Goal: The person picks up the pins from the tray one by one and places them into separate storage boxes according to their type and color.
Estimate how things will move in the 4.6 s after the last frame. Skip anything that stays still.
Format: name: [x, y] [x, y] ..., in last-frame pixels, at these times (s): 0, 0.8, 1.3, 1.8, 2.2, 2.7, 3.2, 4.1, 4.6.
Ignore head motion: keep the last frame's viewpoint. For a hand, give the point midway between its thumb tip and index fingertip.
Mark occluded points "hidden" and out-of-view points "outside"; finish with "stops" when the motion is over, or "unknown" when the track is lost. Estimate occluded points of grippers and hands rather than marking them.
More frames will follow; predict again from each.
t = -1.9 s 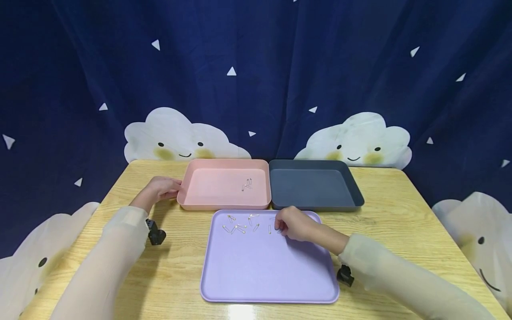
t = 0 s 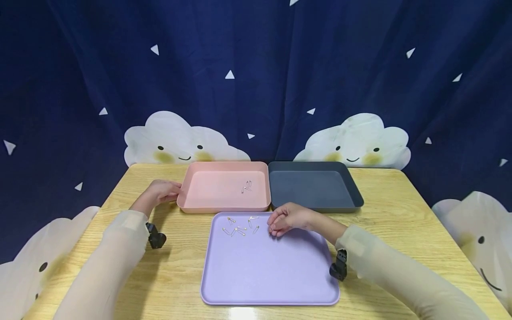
silver safety pin: [270, 228] [260, 212] [256, 195] [252, 182] [252, 175] [244, 181] [240, 186] stops
right hand: [273, 227] [262, 209] [256, 193] [254, 179] [252, 177] [248, 178] [249, 183] [279, 221] [287, 230]

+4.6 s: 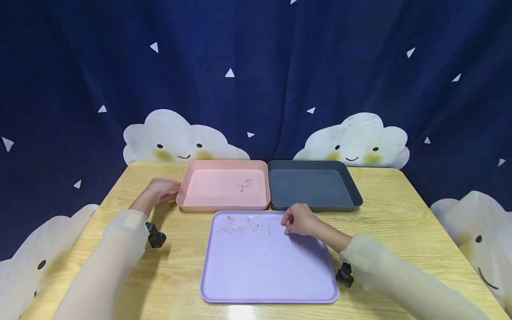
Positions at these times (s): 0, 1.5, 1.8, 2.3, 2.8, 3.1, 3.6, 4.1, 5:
silver safety pin: [285, 228] [275, 232] [274, 232] [273, 226] [272, 222] [269, 217] [265, 207] [258, 194] [254, 175]
right hand: [287, 229] [278, 233] [276, 232] [275, 226] [273, 222] [272, 218] [266, 208] [260, 194] [256, 175]

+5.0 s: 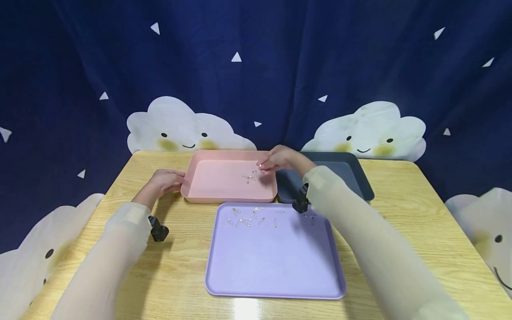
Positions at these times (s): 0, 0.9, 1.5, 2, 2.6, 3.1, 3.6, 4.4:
silver safety pin: [280, 212] [280, 212] [280, 212] [280, 212] [280, 213] [280, 215] [281, 223] [284, 227]
right hand: [263, 167] [258, 167] [266, 183] [279, 207] [285, 226] [284, 222] [287, 231] [288, 228]

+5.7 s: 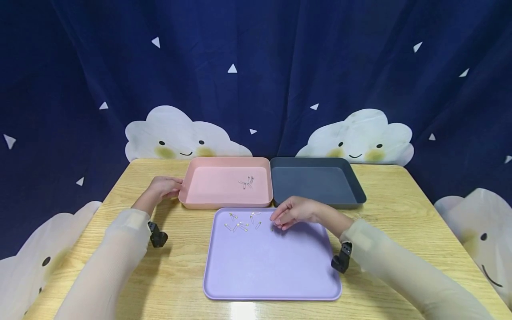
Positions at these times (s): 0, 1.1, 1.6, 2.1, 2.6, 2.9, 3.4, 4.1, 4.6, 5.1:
silver safety pin: [273, 222] [260, 185] [261, 179] [261, 182] [256, 182] stops
silver safety pin: hidden [302, 221] [302, 221] [302, 221] [302, 221] [302, 221] [302, 221] [296, 224] [292, 229] [291, 231]
right hand: [276, 222] [262, 184] [262, 178] [264, 174] [262, 178] [271, 185] [291, 210] [297, 223] [296, 229] [295, 231]

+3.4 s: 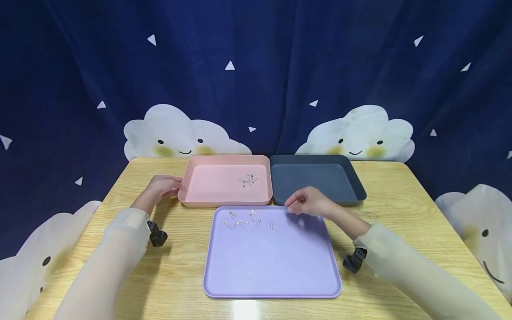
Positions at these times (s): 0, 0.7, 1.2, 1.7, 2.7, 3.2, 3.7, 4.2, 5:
silver safety pin: [302, 220] [296, 222] [292, 227] [290, 229] [280, 225] [273, 217] [269, 210] [262, 202] [258, 183]
right hand: [290, 208] [297, 221] [296, 227] [294, 229] [282, 223] [276, 215] [270, 208] [264, 201] [260, 182]

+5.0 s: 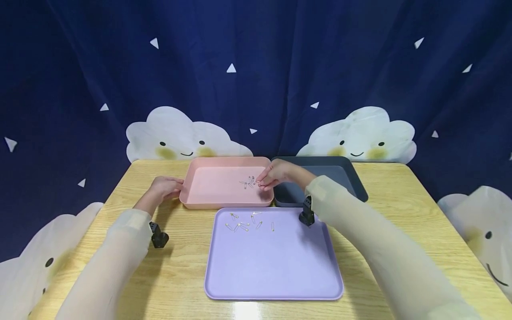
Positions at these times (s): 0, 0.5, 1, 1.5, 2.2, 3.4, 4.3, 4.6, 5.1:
silver safety pin: [259, 184] [256, 177] [251, 174] [240, 178] stops
silver safety pin: [310, 223] [310, 223] [310, 223] [310, 223] [310, 223] [302, 228] [289, 230] [286, 231] [285, 231]
right hand: [262, 184] [259, 177] [255, 172] [255, 174] [282, 197] [302, 227] [292, 229] [291, 230] [289, 232]

